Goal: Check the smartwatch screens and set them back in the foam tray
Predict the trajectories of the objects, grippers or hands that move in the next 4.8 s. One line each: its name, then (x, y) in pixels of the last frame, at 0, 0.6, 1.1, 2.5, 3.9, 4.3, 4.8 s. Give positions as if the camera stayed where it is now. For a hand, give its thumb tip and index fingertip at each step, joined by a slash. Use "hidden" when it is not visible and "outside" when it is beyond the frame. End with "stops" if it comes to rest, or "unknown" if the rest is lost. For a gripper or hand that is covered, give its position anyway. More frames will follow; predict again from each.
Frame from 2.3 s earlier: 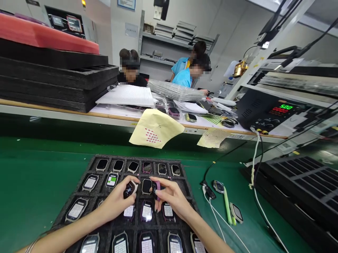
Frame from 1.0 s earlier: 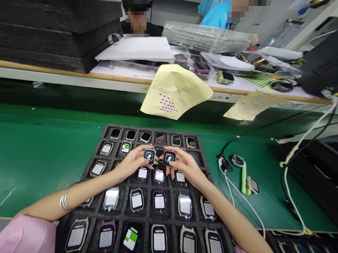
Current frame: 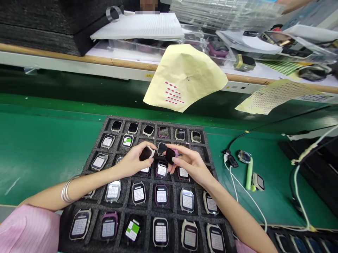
right hand: (173, 159)/(166, 144) (174, 161)/(167, 145) (177, 162)/(169, 147) (174, 157)/(167, 144) (173, 158)/(169, 141) (173, 157)/(168, 140) (179, 151)/(170, 141)

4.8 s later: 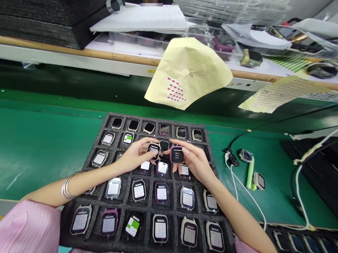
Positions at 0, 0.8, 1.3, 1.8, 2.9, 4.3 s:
silver-cased smartwatch: (154, 150) (152, 149) (152, 150) (151, 150) (147, 151) (148, 150)
purple smartwatch: (177, 154) (184, 148) (183, 150) (195, 149) (204, 152) (204, 152)
silver-cased smartwatch: hidden hidden hidden (183, 151) (184, 146) (173, 153)
left hand: (158, 152)/(160, 142) (158, 158)/(158, 141) (158, 157)/(158, 142) (157, 157)/(157, 142) (156, 156)/(153, 141) (152, 156)/(157, 145)
right hand: (181, 149)/(171, 139) (181, 152)/(179, 138) (184, 152)/(178, 138) (193, 157)/(191, 140) (186, 142)/(176, 133) (174, 154)/(167, 140)

